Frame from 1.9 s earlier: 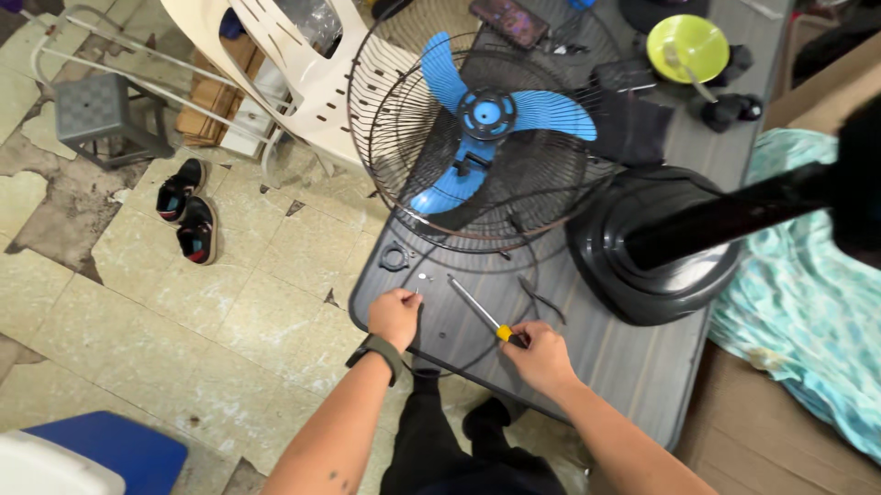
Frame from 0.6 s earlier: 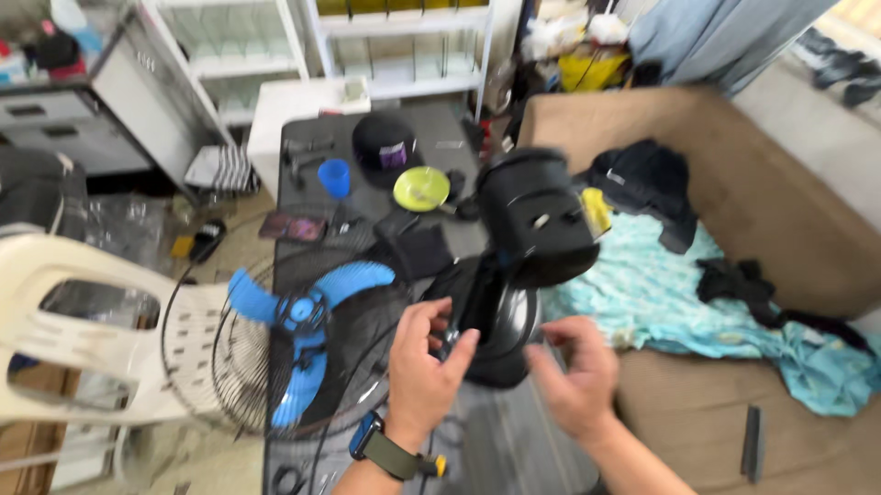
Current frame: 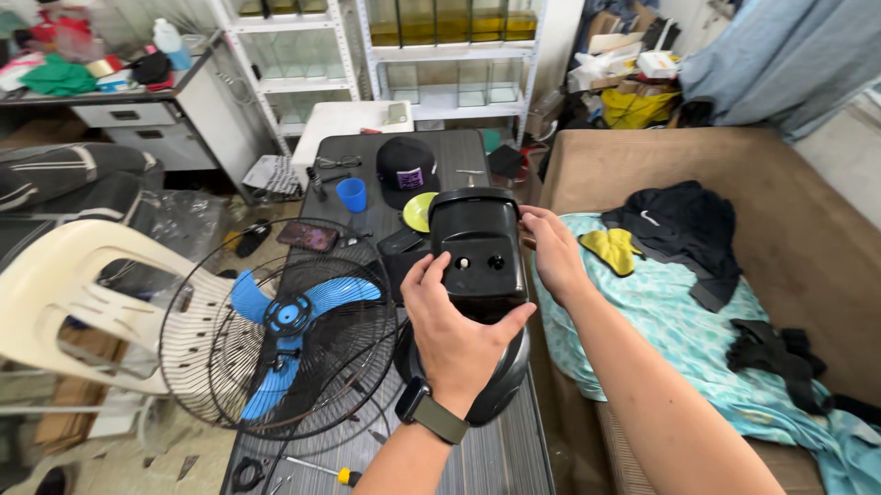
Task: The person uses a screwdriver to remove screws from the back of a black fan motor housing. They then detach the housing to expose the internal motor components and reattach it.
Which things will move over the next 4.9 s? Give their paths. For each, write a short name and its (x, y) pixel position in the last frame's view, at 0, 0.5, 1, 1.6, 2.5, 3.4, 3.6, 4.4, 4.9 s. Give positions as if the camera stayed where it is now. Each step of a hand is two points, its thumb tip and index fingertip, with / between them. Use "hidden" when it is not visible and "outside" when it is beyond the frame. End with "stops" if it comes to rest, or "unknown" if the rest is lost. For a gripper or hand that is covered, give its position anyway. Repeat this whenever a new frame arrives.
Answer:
black rear motor housing: (478, 258) (482, 264) (494, 273) (460, 270) (447, 254) (458, 256) (422, 243) stops
round black motor cover plate: (474, 201) (488, 205) (525, 224) (511, 265) (484, 270) (610, 300) (565, 339) (265, 470) (255, 493)
black fan stand with motor: (475, 344) (478, 353) (483, 354) (467, 347) (461, 330) stops
left hand: (528, 308)/(440, 256) (516, 317)/(444, 253) (485, 334)/(445, 245) (397, 304)/(440, 222) (409, 295)/(452, 201) (466, 302)/(483, 204) (494, 361)/(488, 335) (265, 491)/(268, 479) outside
right hand: (531, 219)/(516, 213) (542, 228)/(529, 225) (574, 257)/(564, 262) (521, 320)/(532, 320) (473, 312)/(519, 203) (579, 341)/(632, 225) (543, 400)/(593, 263) outside/(282, 413) outside/(270, 447)

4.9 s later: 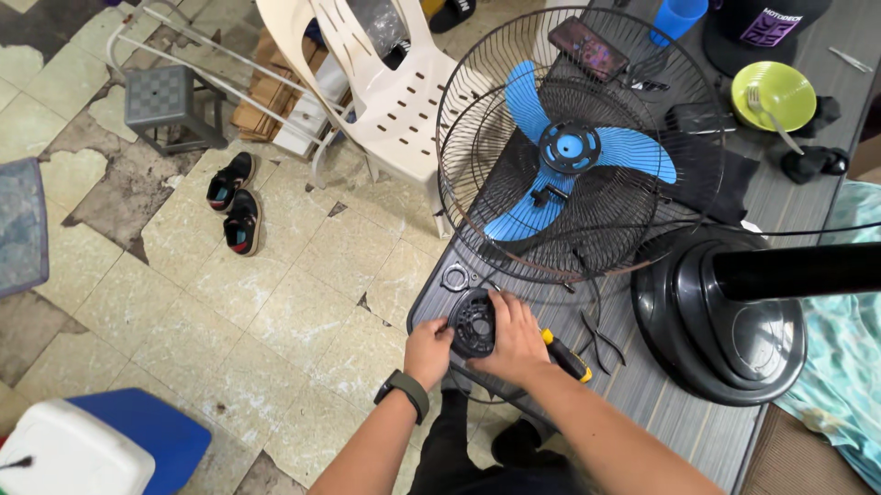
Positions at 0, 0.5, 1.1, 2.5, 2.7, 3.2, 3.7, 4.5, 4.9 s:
black rear motor housing: outside outside outside outside outside outside outside (852, 202) (855, 209)
round black motor cover plate: (475, 323) (499, 332) hidden (525, 356) stops
black fan stand with motor: (750, 282) (750, 282) (750, 282) (771, 310) (773, 311) (783, 312) (773, 302) (759, 298) (763, 303)
left hand: (449, 330)/(443, 320) (475, 327)/(471, 310) outside outside outside outside outside (795, 236)/outside (802, 248)/(847, 109)
right hand: (472, 364)/(496, 288) (515, 349)/(545, 301) outside (861, 313)/outside (863, 313)/outside (868, 317)/outside (851, 307)/(880, 298) (837, 305)/(855, 302) (845, 311)/(863, 308)

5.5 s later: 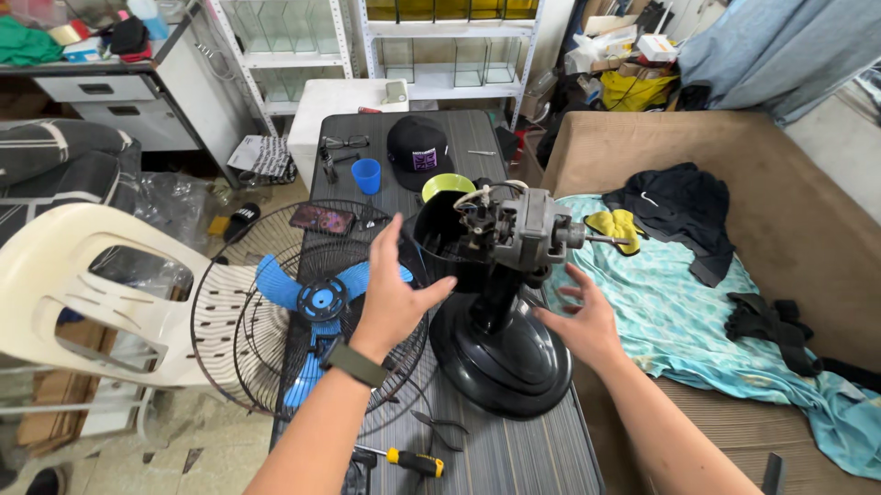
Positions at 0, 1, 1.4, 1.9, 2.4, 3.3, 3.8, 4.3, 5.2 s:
black rear motor housing: (452, 241) (452, 241) (452, 241) (452, 241) (452, 241) (452, 241) (452, 241) (459, 240) (450, 208)
left hand: (450, 285)/(395, 219) (426, 361)/(376, 310) (432, 352)/(384, 299) (427, 344)/(377, 292) (434, 337)/(380, 284) (427, 328)/(374, 277) (437, 308)/(387, 266) (419, 249)/(425, 257) (471, 248)/(392, 195)
right hand: (539, 316)/(573, 269) (531, 331)/(563, 271) (535, 329)/(570, 272) (533, 321)/(567, 266) (533, 318)/(567, 264) (530, 313)/(563, 264) (526, 307)/(560, 260) (518, 296)/(533, 269) (518, 300)/(529, 268)

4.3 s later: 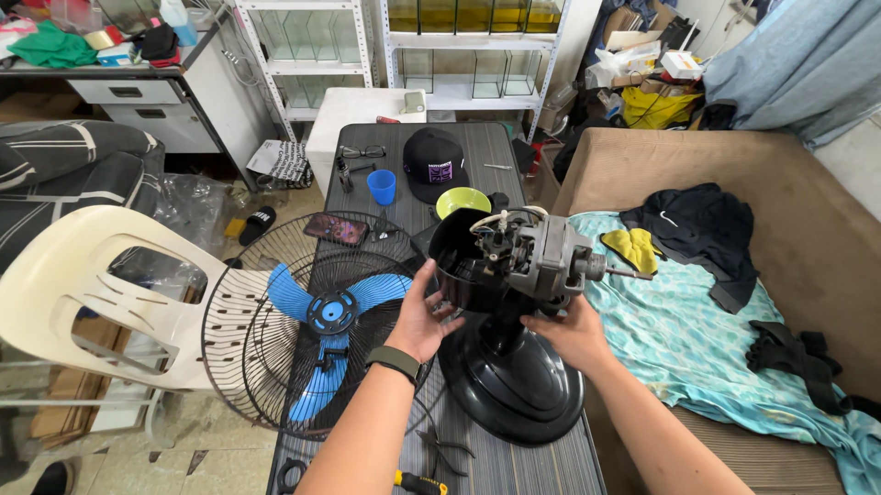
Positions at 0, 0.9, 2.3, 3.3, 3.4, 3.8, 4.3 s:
black rear motor housing: (468, 261) (458, 233) (524, 249) (528, 249) (523, 253) (517, 256) (525, 260)
black fan stand with motor: (505, 330) (508, 330) (523, 346) (518, 338) (513, 334) stops
left hand: (427, 268)/(433, 275) (479, 273)/(402, 215) (563, 293)/(466, 217) (555, 286)/(476, 224) (518, 256)/(456, 210) (489, 252)/(480, 190) (496, 269)/(489, 203)
right hand: (526, 320)/(543, 292) (526, 324)/(538, 291) (575, 306)/(583, 240) (577, 304)/(587, 239) (576, 308)/(586, 240) (577, 310)/(585, 244) (581, 309)/(592, 243)

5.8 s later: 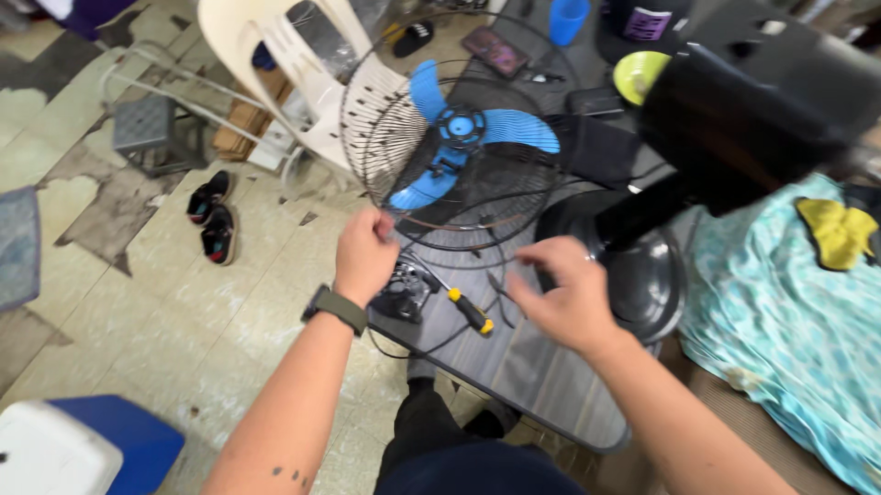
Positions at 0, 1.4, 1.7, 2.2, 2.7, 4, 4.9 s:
black rear motor housing: (754, 107) (754, 107) (754, 107) (790, 138) (735, 144) (750, 153) (750, 148)
round black motor cover plate: (403, 289) (437, 257) (612, 236) outside (827, 194) (815, 184) (830, 187)
left hand: (388, 239)/(384, 229) (410, 252)/(416, 222) (558, 231)/(588, 180) (800, 188)/outside (702, 193)/(854, 62) (725, 199)/(850, 93) (704, 182)/(816, 57)
right hand: (511, 277)/(519, 254) (429, 298)/(463, 219) (561, 291)/(696, 195) (824, 290)/outside (755, 252)/outside (736, 248)/(861, 140) (752, 251)/outside

